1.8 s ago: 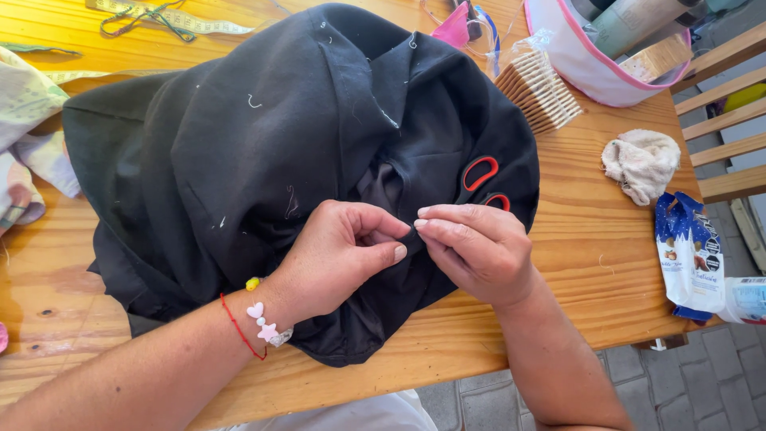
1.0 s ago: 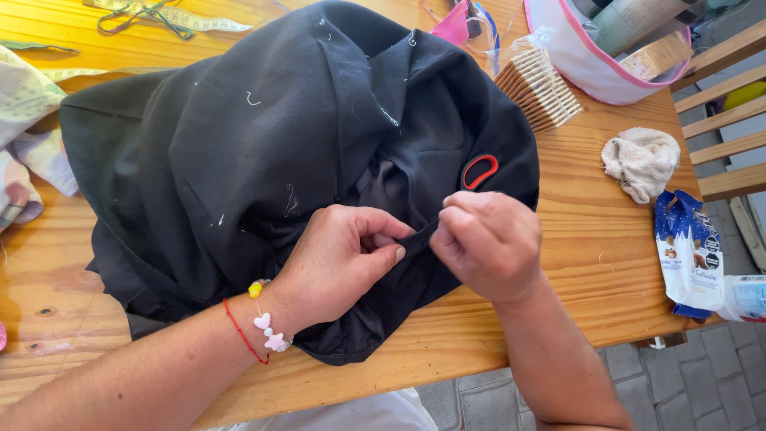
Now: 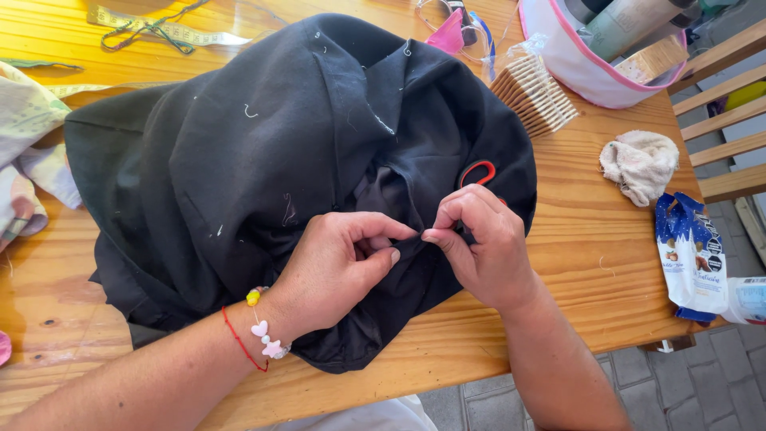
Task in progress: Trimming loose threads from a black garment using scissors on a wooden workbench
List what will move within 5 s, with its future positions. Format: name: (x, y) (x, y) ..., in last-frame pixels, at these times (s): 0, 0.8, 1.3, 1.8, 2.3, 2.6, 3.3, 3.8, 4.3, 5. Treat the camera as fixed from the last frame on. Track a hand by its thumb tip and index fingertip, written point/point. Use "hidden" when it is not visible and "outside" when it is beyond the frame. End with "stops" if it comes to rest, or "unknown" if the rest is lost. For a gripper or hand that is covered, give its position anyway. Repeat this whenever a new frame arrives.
black garment: (304, 188) (321, 194) (322, 196) (322, 194) (321, 193) (315, 193) (319, 194) (321, 195) (320, 195) (312, 188)
left hand: (390, 256)/(409, 236) (404, 239)/(407, 241) (406, 241)/(403, 253) (405, 254)/(398, 268) (381, 218)/(395, 218) (377, 219)/(396, 193) (401, 241)/(389, 238) (390, 228)/(380, 229) (394, 238)/(387, 227) (386, 215)/(384, 217)
right hand: (424, 223)/(441, 230) (422, 228)/(422, 229) (415, 246)/(429, 251) (424, 249)/(446, 260) (476, 208)/(464, 228) (424, 211)/(409, 226) (399, 222)/(406, 248) (411, 226)/(415, 241) (404, 228)/(408, 236) (407, 218)/(413, 233)

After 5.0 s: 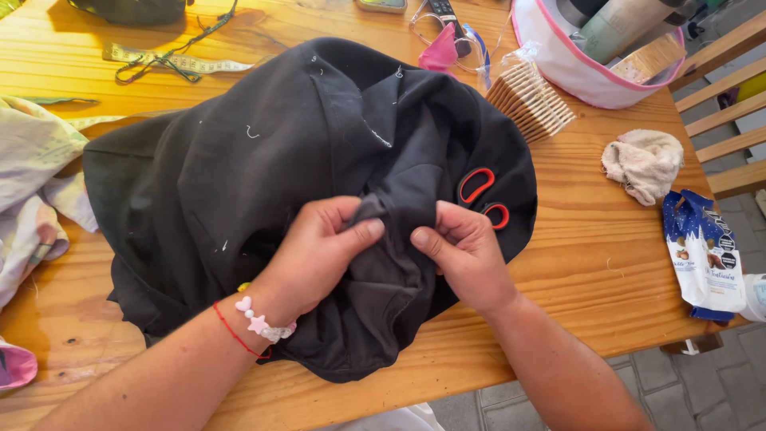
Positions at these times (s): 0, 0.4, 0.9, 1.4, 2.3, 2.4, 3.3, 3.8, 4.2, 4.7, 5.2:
left hand: (386, 226)/(384, 227) (370, 208)/(366, 235) (366, 226)/(387, 212) (402, 231)/(386, 237) (410, 240)/(369, 224) (418, 262)/(378, 240) (393, 245)/(403, 239) (398, 248)/(406, 240) stops
right hand: (406, 229)/(412, 243) (424, 229)/(437, 245) (402, 241)/(413, 246) (407, 232)/(408, 249) (421, 223)/(421, 249) (415, 231)/(410, 238) (409, 242)/(408, 247) (414, 242)/(414, 252) (415, 250)/(417, 240) (425, 238)/(416, 247) (425, 236)/(424, 232)

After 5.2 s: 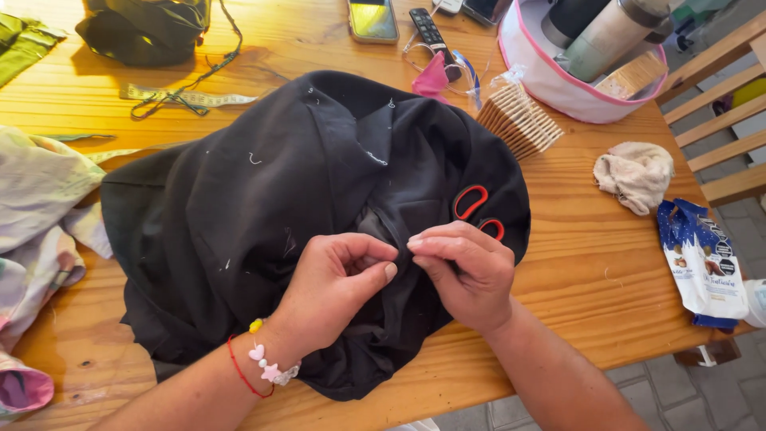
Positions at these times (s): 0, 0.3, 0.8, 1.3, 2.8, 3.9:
left hand: (395, 267)/(400, 261) (396, 268)/(403, 268) (395, 271)/(403, 263) (395, 268)/(403, 272) (400, 271)/(405, 271) (406, 278)/(409, 266)
right hand: (418, 252)/(417, 248) (409, 257)/(407, 257) (421, 247)/(422, 256) (416, 267)/(406, 261) (414, 257)/(432, 260) (422, 247)/(426, 277)

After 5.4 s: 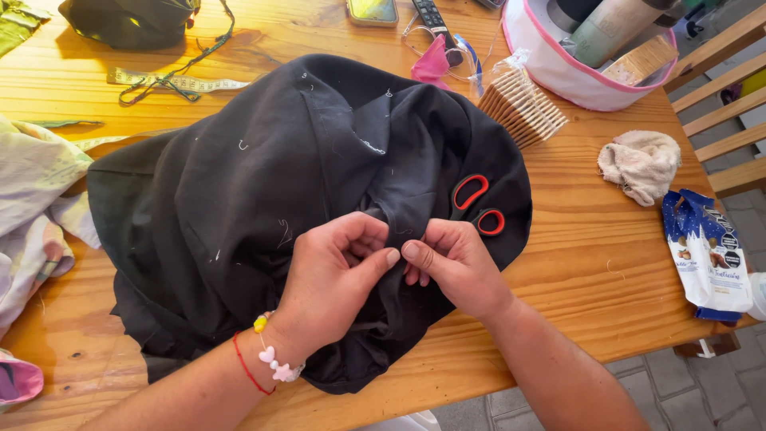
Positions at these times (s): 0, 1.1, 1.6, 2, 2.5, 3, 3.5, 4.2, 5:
left hand: (396, 253)/(390, 249) (381, 246)/(389, 241) (384, 256)/(407, 241) (380, 251)/(391, 250) (364, 218)/(366, 226) (342, 190)/(340, 212) (384, 237)/(393, 217) (402, 259)/(388, 263) (412, 250)/(405, 253)
right hand: (402, 246)/(413, 264) (405, 254)/(392, 255) (399, 270)/(389, 250) (400, 272)/(391, 259) (405, 268)/(398, 264) (417, 260)/(411, 257) (395, 272)/(396, 272) (418, 232)/(422, 251) (406, 245)/(406, 266)

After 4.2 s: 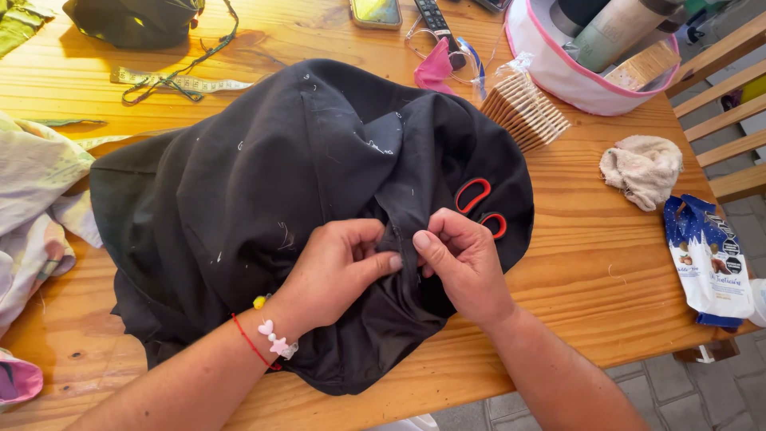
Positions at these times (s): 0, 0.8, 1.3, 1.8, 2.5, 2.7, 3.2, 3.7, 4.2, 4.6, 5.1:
left hand: (399, 261)/(385, 264) (409, 251)/(402, 255) (369, 219)/(372, 256) (396, 266)/(391, 267) (404, 267)/(405, 260) (405, 270)/(404, 262) (395, 261)/(403, 250) (395, 263)/(406, 253) (395, 260)/(404, 249) (392, 261)/(402, 250) (390, 269)/(398, 275)
right hand: (415, 233)/(419, 253) (403, 246)/(403, 267) (418, 244)/(422, 266) (414, 247)/(417, 273) (416, 263)/(406, 258) (410, 263)/(413, 260) (458, 212)/(455, 214) (425, 247)/(425, 252) (408, 270)/(418, 235) (424, 240)/(429, 247) (419, 278)/(426, 295)

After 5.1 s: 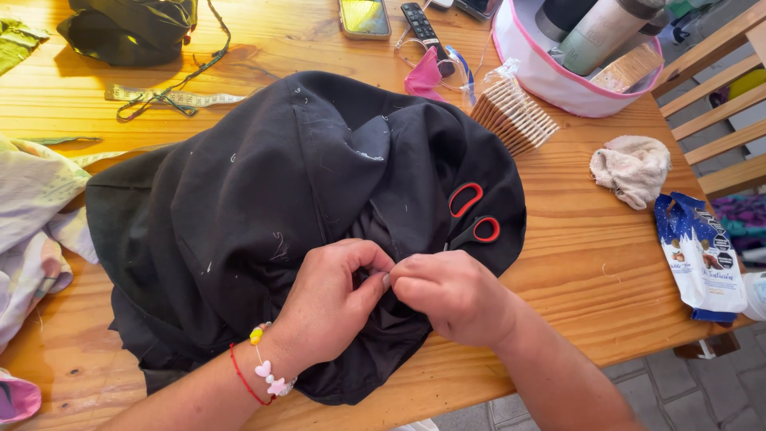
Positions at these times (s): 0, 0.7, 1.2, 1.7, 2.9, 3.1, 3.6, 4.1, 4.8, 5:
left hand: (384, 275)/(392, 281) (386, 261)/(385, 265) (387, 250)/(380, 268) (372, 247)/(359, 238) (375, 269)/(391, 262) (375, 267)/(391, 257) (377, 254)/(400, 229) (380, 256)/(376, 265) (378, 251)/(383, 249) (383, 242)/(386, 234)
right hand: (411, 283)/(418, 299) (405, 248)/(403, 249) (403, 256)/(404, 247) (406, 253)/(406, 249) (404, 257)/(395, 257) (407, 260)/(403, 261) (399, 259)/(392, 253) (434, 267)/(410, 267) (400, 262)/(397, 256) (399, 259)/(398, 254)

